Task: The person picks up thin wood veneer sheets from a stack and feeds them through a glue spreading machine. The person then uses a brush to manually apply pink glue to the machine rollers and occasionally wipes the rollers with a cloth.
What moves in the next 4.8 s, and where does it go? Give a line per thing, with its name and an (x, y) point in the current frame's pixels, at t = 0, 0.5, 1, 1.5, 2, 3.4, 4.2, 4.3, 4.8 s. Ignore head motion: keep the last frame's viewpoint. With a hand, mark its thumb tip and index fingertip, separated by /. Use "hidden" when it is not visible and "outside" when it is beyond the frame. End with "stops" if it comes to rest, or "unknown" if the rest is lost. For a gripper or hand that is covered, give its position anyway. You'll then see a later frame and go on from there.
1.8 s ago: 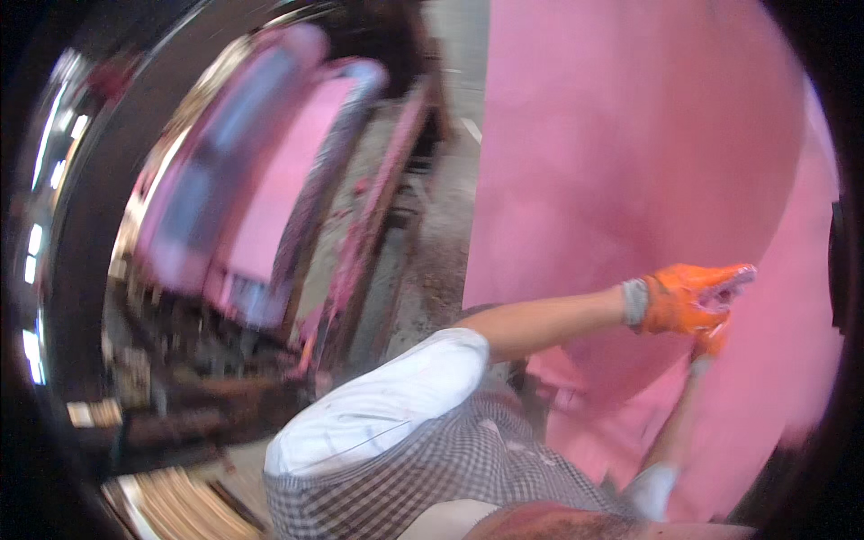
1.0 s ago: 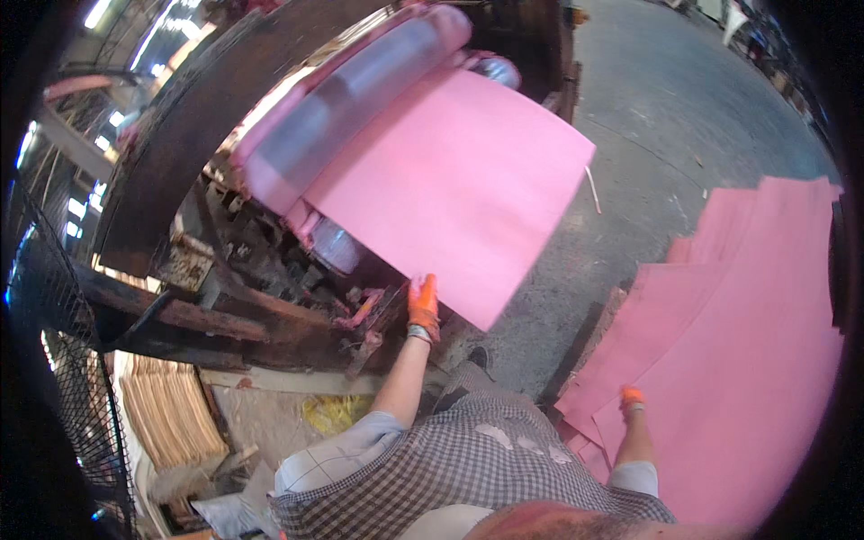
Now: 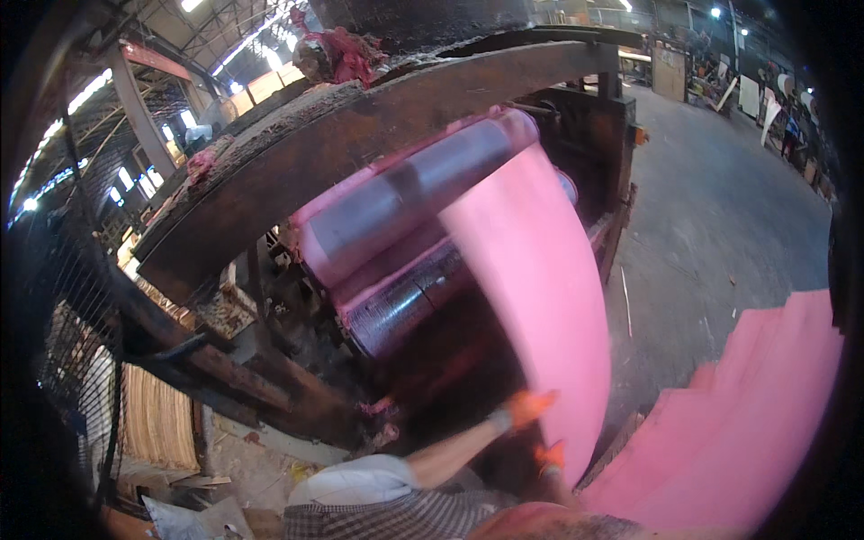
pink glue-coated veneer sheet: (547, 290) (732, 515) (709, 512) hidden hidden hidden hidden hidden hidden
split pink veneer sheet: hidden (500, 306) (500, 306) (500, 306) (497, 312) (698, 303) (767, 473) (774, 479) (769, 484)
left hand: (552, 399)/(556, 394) outside (288, 123)/(301, 113) (419, 374)/(407, 367) (416, 349)/(431, 348) (734, 377)/(734, 353) (615, 442)/(618, 428) (563, 417)/(566, 406) (476, 398)/(464, 391)
right hand: (534, 447)/(564, 439) outside outside (574, 457)/(577, 463) (522, 455)/(537, 450) (671, 485)/(682, 469) unknown

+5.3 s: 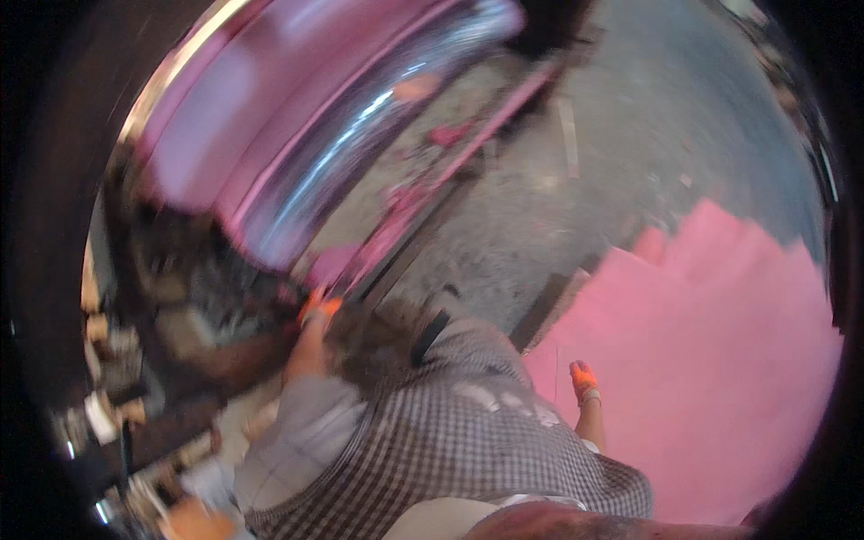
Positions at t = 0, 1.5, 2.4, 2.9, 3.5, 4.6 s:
glue-covered flat scoop: (332, 266) (335, 261) (462, 102) (487, 30) (474, 66) outside
left hand: (333, 299)/(318, 283) (324, 301)/(312, 293) (473, 154)/(442, 160) (372, 274)/(385, 276) (376, 246)/(377, 263) (393, 256)/(402, 277)
right hand: (569, 365)/(573, 363) (578, 229)/(578, 219) (469, 151)/(455, 161) (505, 71)/(506, 73) (518, 66)/(518, 62) outside

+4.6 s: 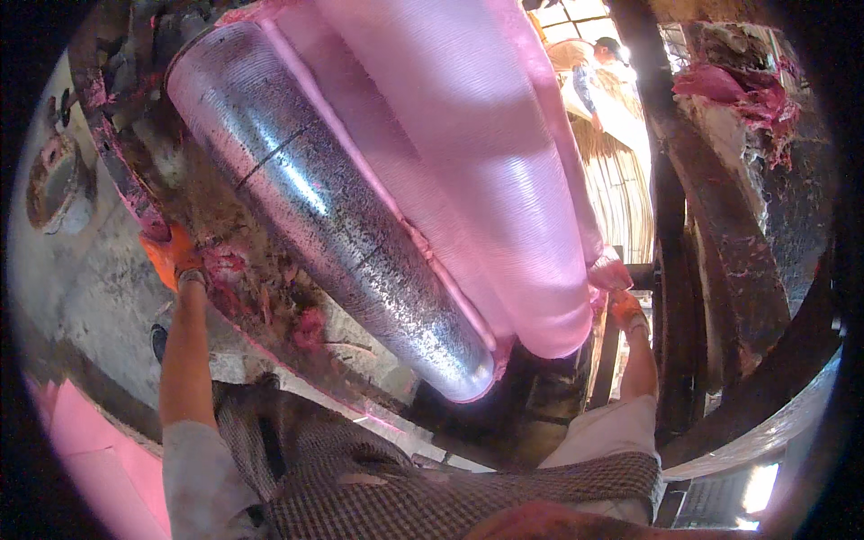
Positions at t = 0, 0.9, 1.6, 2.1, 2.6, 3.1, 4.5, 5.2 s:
glue-covered flat scoop: (610, 274) (573, 119) (408, 111) (464, 276) (491, 339) (602, 293) (495, 31) (458, 264)
left hand: (170, 219)/(145, 230) (176, 226)/(150, 237) (176, 222)/(158, 232) (176, 216)/(160, 229) (176, 215)/(154, 226) (167, 229)/(147, 239) (165, 246)/(151, 251) (169, 236)/(150, 249)
right hand: (612, 302)/(612, 297) (579, 181)/(576, 169) (466, 192)/(467, 177) (498, 330)/(506, 314) (520, 388)/(523, 379) (611, 329)/(614, 318) (515, 110)/(518, 106) (508, 320)/(509, 301)

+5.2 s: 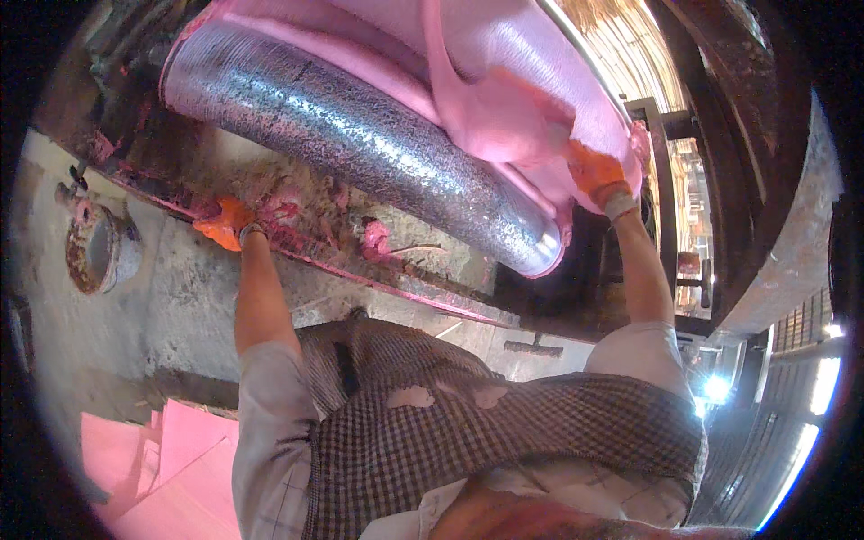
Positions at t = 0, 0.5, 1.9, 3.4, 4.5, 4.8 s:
glue-covered flat scoop: (513, 119) (512, 205) (611, 94) (236, 122) (501, 237) (393, 222)
small wood veneer scrap: hidden hidden hidden hidden (398, 214) (343, 217)
left hand: (223, 194)/(207, 216) (220, 200)/(201, 218) (211, 232)/(198, 248) (186, 348)/(200, 339) (183, 350)/(188, 353) (199, 331)/(201, 325)
right hand: (574, 161)/(570, 144) (507, 252)/(517, 241) (634, 130)/(633, 126) (281, 175)/(278, 147) (485, 283)/(493, 276) (424, 261)/(422, 249)

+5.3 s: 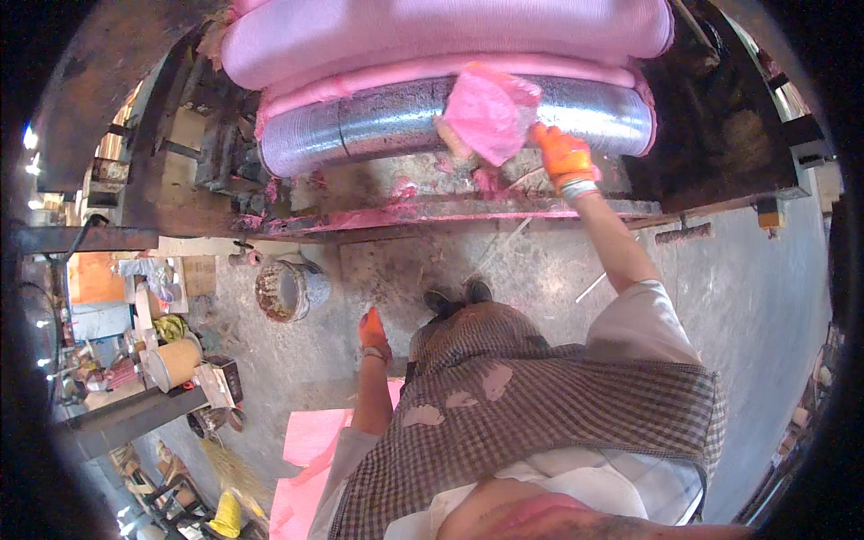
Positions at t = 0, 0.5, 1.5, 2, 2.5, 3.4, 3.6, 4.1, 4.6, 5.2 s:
glue-covered flat scoop: (491, 115) (545, 116) (546, 88) (472, 109) (480, 109) (401, 206) (347, 197) (322, 206) (296, 205) (296, 205)
small wood veneer scrap: (452, 139) (487, 128) hidden hidden hidden hidden hidden hidden hidden hidden
left hand: (378, 299)/(378, 299) (474, 175)/(478, 179) (403, 186)/(391, 182) (365, 203)/(363, 198) (298, 203)/(302, 202) (336, 226)/(348, 232) (298, 209)/(309, 213) (288, 191)/(311, 198) (284, 199)/(297, 202) (299, 227)/(318, 235)
right hand: (549, 146)/(544, 136) (594, 164)/(591, 153) (565, 145)/(569, 138) (474, 168)/(478, 166) (463, 143)/(446, 164) (354, 224)/(357, 222) (331, 269)/(345, 270) (370, 421)/(363, 426) (348, 401)/(347, 401) (358, 415)/(358, 412)

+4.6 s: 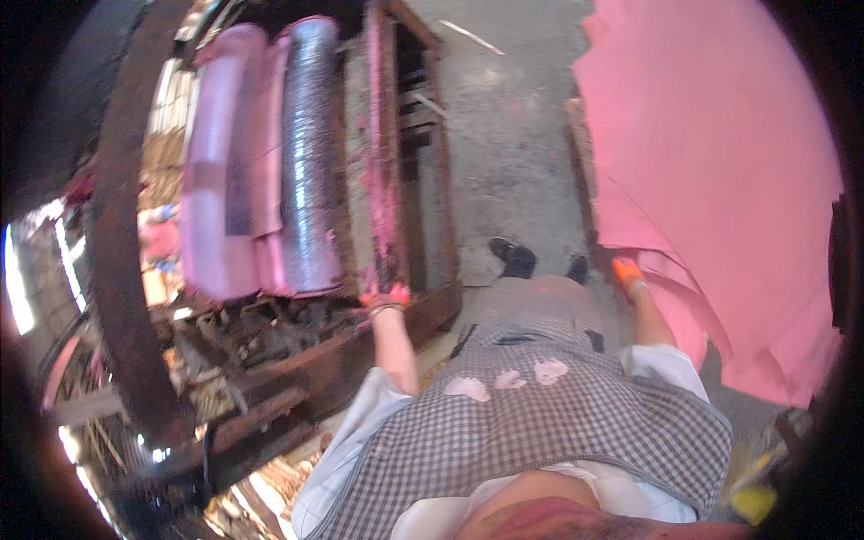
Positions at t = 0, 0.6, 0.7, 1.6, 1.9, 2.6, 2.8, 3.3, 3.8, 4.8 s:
knotty pink veneer sheet: (267, 142) (267, 142) (267, 142) (274, 165) (308, 148) (704, 32) (740, 88) (714, 69) stops
streaked pink veneer sheet: hidden hidden hidden hidden hidden (219, 185) (219, 185) (219, 185) (254, 190) outside
left hand: (367, 288)/(380, 284) (385, 265)/(406, 258) (379, 256)/(401, 247) (325, 235)/(342, 227) (358, 222)/(372, 213) (640, 216)/(657, 131) (468, 170)/(459, 128) (286, 264)/(289, 265) (287, 262)/(301, 267) (483, 47)/(476, 8)
right hand: (614, 261)/(619, 268) (636, 254)/(636, 259) (619, 255)/(624, 250) (518, 221)/(534, 209) (482, 227)/(499, 195) unknown

